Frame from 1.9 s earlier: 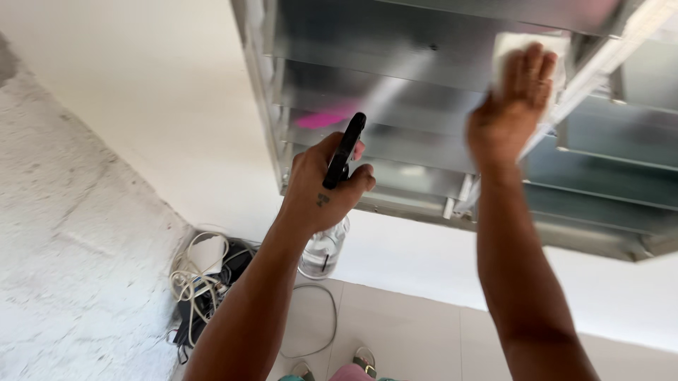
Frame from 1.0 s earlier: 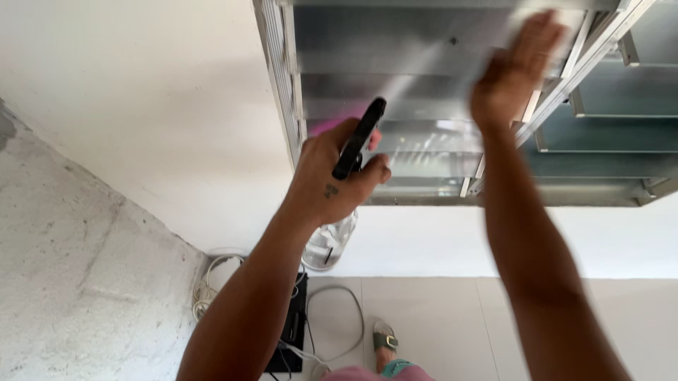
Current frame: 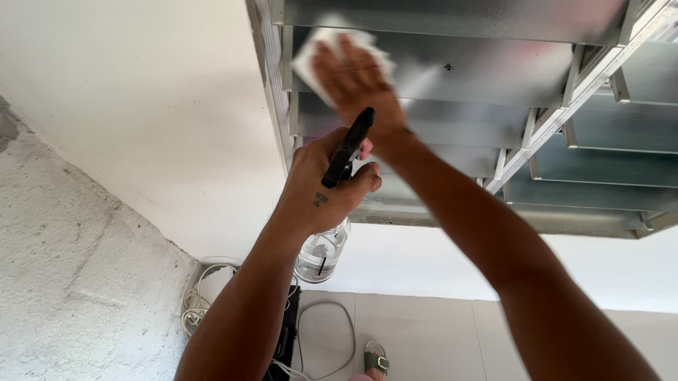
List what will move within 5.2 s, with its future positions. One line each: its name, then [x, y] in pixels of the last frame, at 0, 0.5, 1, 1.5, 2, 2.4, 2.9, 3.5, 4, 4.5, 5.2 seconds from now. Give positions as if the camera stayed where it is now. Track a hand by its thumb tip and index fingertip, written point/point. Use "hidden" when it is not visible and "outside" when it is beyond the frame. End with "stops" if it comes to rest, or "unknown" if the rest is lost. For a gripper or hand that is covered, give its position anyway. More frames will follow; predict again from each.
clear spray bottle with black trigger: [324, 241] [326, 238] [311, 239] [314, 239] [310, 244] [292, 260] [302, 257] [304, 254] [297, 252] [305, 251] [289, 264]
white paper towel: [339, 62] [494, 61] [392, 67] [466, 104] [413, 99] [434, 106] [324, 106] [446, 91] [405, 103] [415, 119] [312, 141]
left hand: [374, 171]/[367, 156] [377, 171]/[370, 159] [361, 173]/[353, 163] [365, 190]/[355, 181] [356, 192]/[345, 183] [341, 200]/[335, 193] [351, 198]/[346, 185] [352, 196]/[347, 188] [346, 193]/[341, 182] [353, 204]/[344, 198] [331, 211]/[323, 209]
right hand: [347, 95]/[321, 53] [432, 83]/[454, 31] [378, 98]/[364, 60] [475, 130]/[456, 109] [393, 112]/[399, 84] [419, 133]/[426, 101] [324, 133]/[318, 102] [417, 105]/[427, 80] [401, 134]/[397, 97] [423, 142]/[413, 126] [316, 171]/[301, 142]

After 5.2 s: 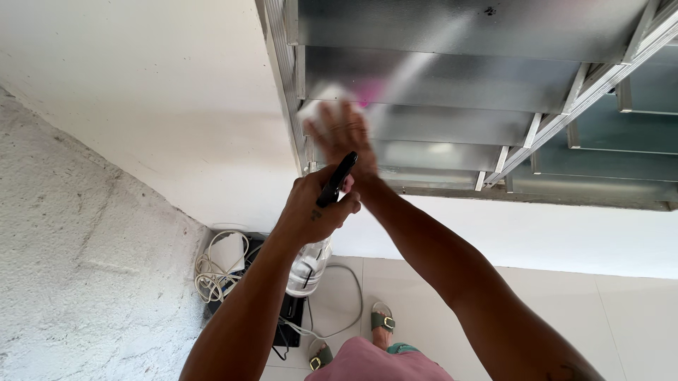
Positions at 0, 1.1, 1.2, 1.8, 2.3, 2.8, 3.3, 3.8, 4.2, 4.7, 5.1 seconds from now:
clear spray bottle with black trigger: [311, 253] [308, 261] [309, 259] [313, 261] [326, 256] [305, 259] [297, 257] [314, 252] [321, 248] [333, 248] [338, 249]
white paper towel: [331, 114] [398, 115] [468, 115] [369, 114] [478, 175] [470, 142] [363, 137] [356, 131] [502, 139] [399, 143] [425, 137]
left hand: [357, 196]/[348, 193] [354, 208]/[345, 201] [358, 207]/[350, 199] [364, 210]/[356, 202] [368, 215]/[357, 213] [347, 210]/[344, 199] [339, 210]/[335, 197] [363, 204]/[358, 192] [373, 208]/[367, 193] [387, 210]/[381, 192] [389, 211]/[383, 194]
right hand: [334, 148]/[318, 115] [388, 140]/[385, 110] [452, 134]/[459, 106] [375, 138]/[353, 115] [487, 186]/[490, 174] [456, 152]/[463, 132] [380, 162]/[359, 139] [356, 161]/[353, 135] [483, 152]/[493, 130] [413, 166]/[396, 137] [410, 158]/[412, 146]

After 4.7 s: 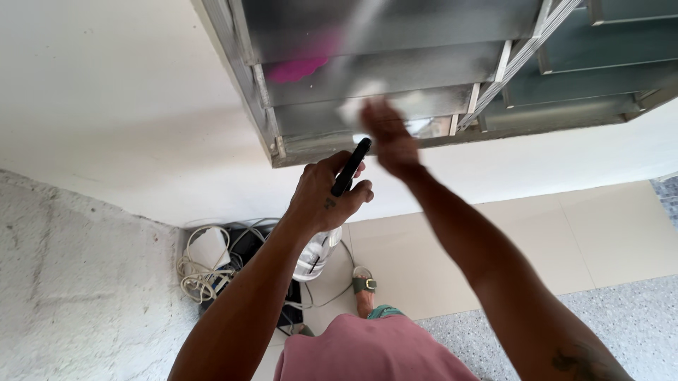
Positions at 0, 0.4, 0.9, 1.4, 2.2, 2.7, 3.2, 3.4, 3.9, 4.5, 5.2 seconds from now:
clear spray bottle with black trigger: [319, 242] [324, 242] [310, 244] [307, 246] [306, 247] [296, 257] [301, 254] [303, 253] [301, 253] [309, 251] [313, 251]
white paper towel: [367, 110] [392, 99] [451, 100] [427, 95] [444, 137] [339, 128] [455, 118] [432, 124] [424, 118] [456, 130] [452, 115]
left hand: [368, 192]/[358, 172] [370, 193]/[360, 174] [357, 194]/[346, 178] [347, 193]/[338, 185] [351, 203]/[340, 192] [334, 208]/[326, 196] [341, 206]/[333, 198] [343, 205]/[335, 197] [340, 205]/[331, 197] [352, 205]/[343, 194] [357, 202]/[347, 192]
right hand: [385, 133]/[363, 105] [380, 124]/[380, 110] [443, 115]/[439, 91] [414, 115]/[412, 68] [451, 154]/[448, 143] [336, 148]/[333, 127] [443, 125]/[445, 111] [412, 131]/[426, 112] [416, 130]/[418, 109] [474, 125]/[470, 112] [505, 119]/[468, 106]

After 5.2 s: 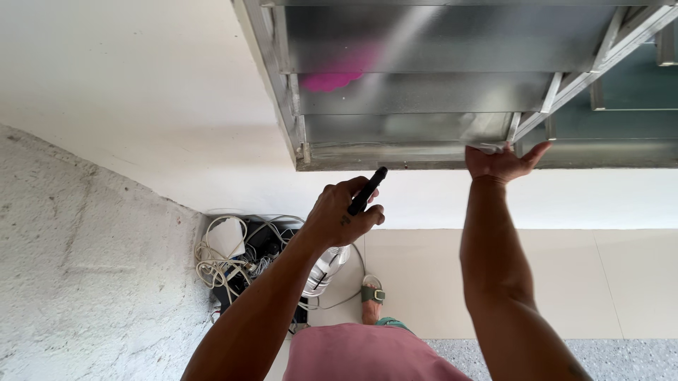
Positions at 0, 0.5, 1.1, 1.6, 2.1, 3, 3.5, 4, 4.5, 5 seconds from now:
clear spray bottle with black trigger: [329, 257] [307, 264] [302, 276] [298, 283] [330, 270] [316, 270] [316, 272] [322, 269] [359, 259] [334, 280]
white paper towel: [486, 134] [342, 133] [384, 115] [339, 125] [382, 114] [351, 90] [415, 79] [460, 73] [500, 141] [399, 54]
left hand: [380, 215]/[371, 203] [350, 215]/[340, 204] [346, 219]/[338, 211] [339, 223]/[331, 217] [384, 218]/[375, 205] [364, 211]/[357, 201] [364, 214]/[354, 203] [373, 212]/[366, 203] [422, 216]/[410, 198] [393, 220]/[383, 203]
right hand: [544, 145]/[505, 126] [385, 114]/[352, 113] [425, 113]/[399, 107] [366, 107]/[350, 106] [400, 123]/[391, 107] [409, 90]/[371, 86] [453, 95]/[426, 83] [506, 88]/[470, 69] [526, 126]/[518, 111] [471, 72]/[425, 54]

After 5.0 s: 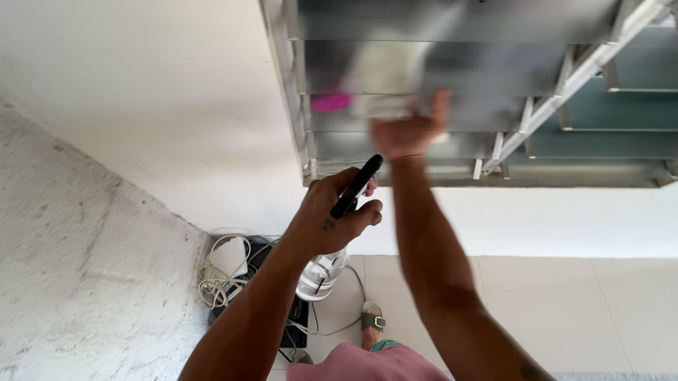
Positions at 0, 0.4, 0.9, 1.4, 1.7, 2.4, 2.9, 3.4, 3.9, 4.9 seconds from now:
clear spray bottle with black trigger: [324, 262] [309, 258] [333, 253] [327, 251] [312, 256] [296, 278] [322, 260] [369, 250] [340, 259] [397, 223]
white paper towel: [383, 79] [464, 57] [361, 83] [450, 67] [322, 78] [346, 59] [460, 72] [577, 125] [337, 72] [460, 146]
left hand: [375, 209]/[367, 197] [364, 199]/[357, 188] [388, 200]/[379, 190] [383, 194]/[375, 183] [366, 195]/[359, 184] [342, 207]/[332, 195] [375, 192]/[368, 183] [427, 185]/[414, 170] [398, 191]/[390, 172] [445, 169]/[457, 143]
right hand: [442, 92]/[406, 80] [533, 89]/[488, 73] [438, 83]/[386, 78] [505, 94]/[476, 80] [380, 74]/[337, 66] [403, 75]/[358, 49] [495, 79]/[469, 59] [593, 135]/[606, 119] [335, 102]/[317, 78] [472, 129]/[472, 114]

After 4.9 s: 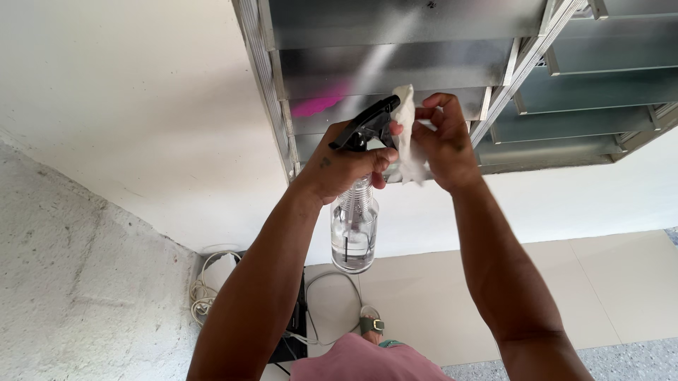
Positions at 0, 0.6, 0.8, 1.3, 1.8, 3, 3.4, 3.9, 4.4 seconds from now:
clear spray bottle with black trigger: [355, 208] [338, 204] [338, 207] [321, 211] [313, 223] [331, 190] [327, 197] [320, 193] [319, 193]
white paper towel: [407, 134] [406, 146] [390, 179] [434, 138] [386, 7] [521, 1] [402, 5] [520, 3] [317, 19]
left hand: [392, 155]/[402, 132] [373, 165]/[379, 137] [371, 165]/[383, 130] [377, 161]/[378, 139] [379, 157]/[367, 145] [388, 122]/[376, 114] [388, 127]/[370, 119] [385, 125]/[366, 114] [377, 116]/[366, 110]
right hand: [418, 119]/[417, 106] [414, 123]/[407, 113] [406, 125]/[396, 121] [457, 117]/[449, 113] [343, 31]/outside [491, 52]/outside [383, 65]/outside [481, 58]/outside [324, 71]/[292, 9]

